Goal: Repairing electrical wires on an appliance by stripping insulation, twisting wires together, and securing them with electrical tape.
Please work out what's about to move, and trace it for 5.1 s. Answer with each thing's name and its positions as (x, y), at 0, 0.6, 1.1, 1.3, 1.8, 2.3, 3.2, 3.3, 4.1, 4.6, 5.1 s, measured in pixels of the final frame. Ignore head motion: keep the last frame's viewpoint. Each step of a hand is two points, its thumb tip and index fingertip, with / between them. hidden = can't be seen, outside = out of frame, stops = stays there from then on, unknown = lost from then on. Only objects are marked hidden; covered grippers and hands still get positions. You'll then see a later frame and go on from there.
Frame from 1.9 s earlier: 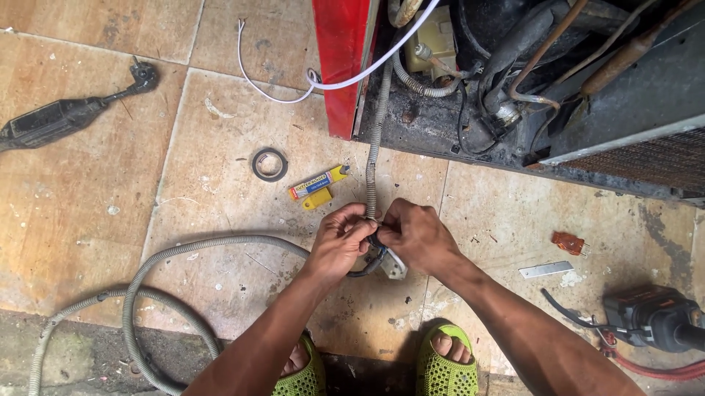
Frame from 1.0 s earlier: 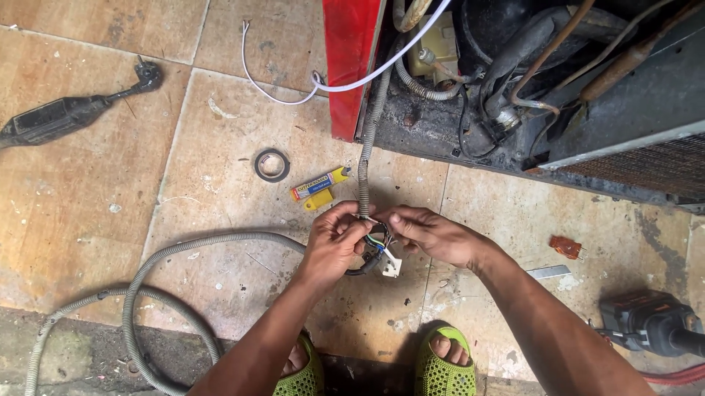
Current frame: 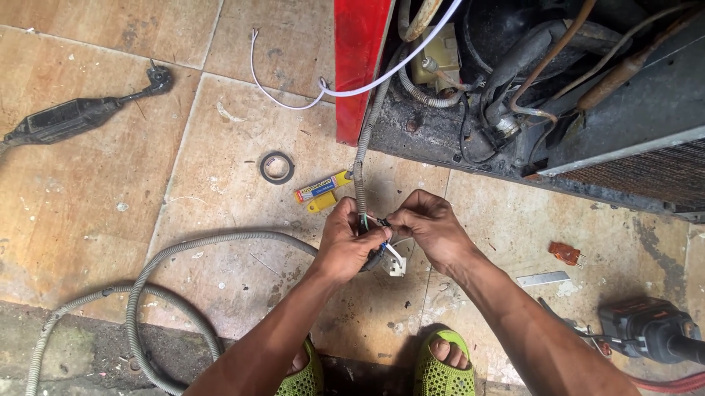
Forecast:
left hand: (388, 229)/(372, 217) (385, 246)/(374, 215) (381, 252)/(373, 215) (375, 252)/(366, 213) (373, 253)/(369, 215) (378, 253)/(372, 213) (373, 250)/(370, 212) (376, 242)/(370, 214) (379, 249)/(367, 221) (387, 260)/(370, 220) (382, 254)/(367, 217)
right hand: (384, 217)/(393, 216) (428, 223)/(409, 217) (371, 233)/(373, 232) (377, 241)/(378, 236) (371, 239)/(376, 234) (382, 234)/(384, 223) (380, 220)/(374, 206) (379, 218)/(379, 203) (394, 236)/(376, 229) (367, 233)/(374, 233) (370, 233)/(375, 224)

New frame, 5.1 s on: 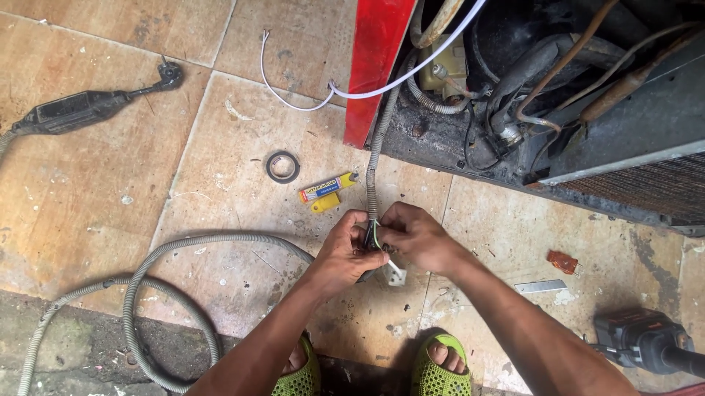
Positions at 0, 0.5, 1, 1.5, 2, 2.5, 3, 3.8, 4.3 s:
left hand: (387, 255)/(373, 218) (377, 250)/(361, 214) (382, 243)/(374, 232) (371, 228)/(367, 236) (375, 224)/(363, 238) (372, 223)/(372, 225) (372, 225)/(376, 224) (376, 222)/(373, 235) (375, 225)/(369, 235)
right hand: (375, 234)/(380, 226) (385, 231)/(371, 226) (383, 223)/(381, 221) (382, 230)/(393, 213) (399, 247)/(392, 239) (373, 244)/(380, 237) (381, 232)/(378, 239) (377, 257)/(390, 244) (378, 240)/(382, 228)

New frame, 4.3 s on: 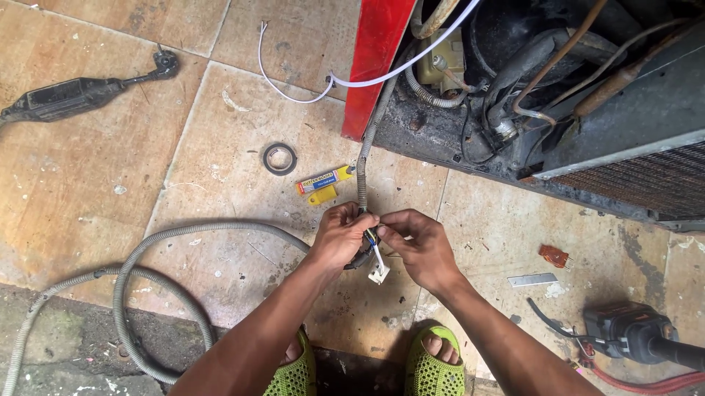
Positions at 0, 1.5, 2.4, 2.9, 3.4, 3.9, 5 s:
grey corrugated cable with spliced wires and white connector: (368, 229) (378, 225) (381, 227) (378, 230) (380, 225) stops
left hand: (374, 217)/(368, 226) (375, 226)/(375, 217) (385, 219)/(380, 218) (385, 215)/(386, 222) (391, 215)/(379, 222) (390, 211)/(389, 224) (380, 217)/(396, 223)
right hand: (378, 231)/(381, 220) (374, 236)/(375, 228) (381, 250)/(383, 243) (398, 250)/(377, 274) (378, 263)/(375, 251) (381, 258)/(371, 253) (399, 231)/(372, 248)

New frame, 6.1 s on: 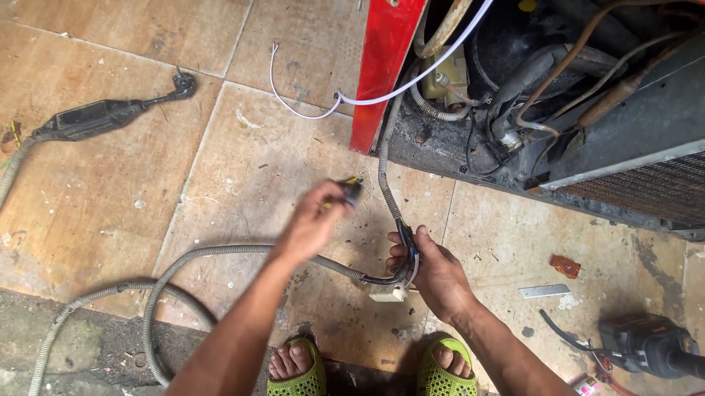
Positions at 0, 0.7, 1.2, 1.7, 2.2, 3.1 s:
grey corrugated cable with spliced wires and white connector: (407, 240) (424, 235) (423, 235) (433, 232) (424, 228) (419, 233)
black electrical tape roll: (346, 194) (386, 238) (387, 243) (387, 238) (387, 238) (384, 245)
left hand: (341, 205)/(345, 205) (391, 246)/(390, 243) (390, 247)/(391, 242) (391, 241)/(389, 236) (395, 230)/(391, 234) (396, 226)/(396, 222)
right hand: (417, 232)/(393, 237) (401, 246)/(404, 235) (406, 240)/(403, 236) (415, 239)/(411, 231) (415, 244)/(414, 247) (402, 243)/(405, 248)

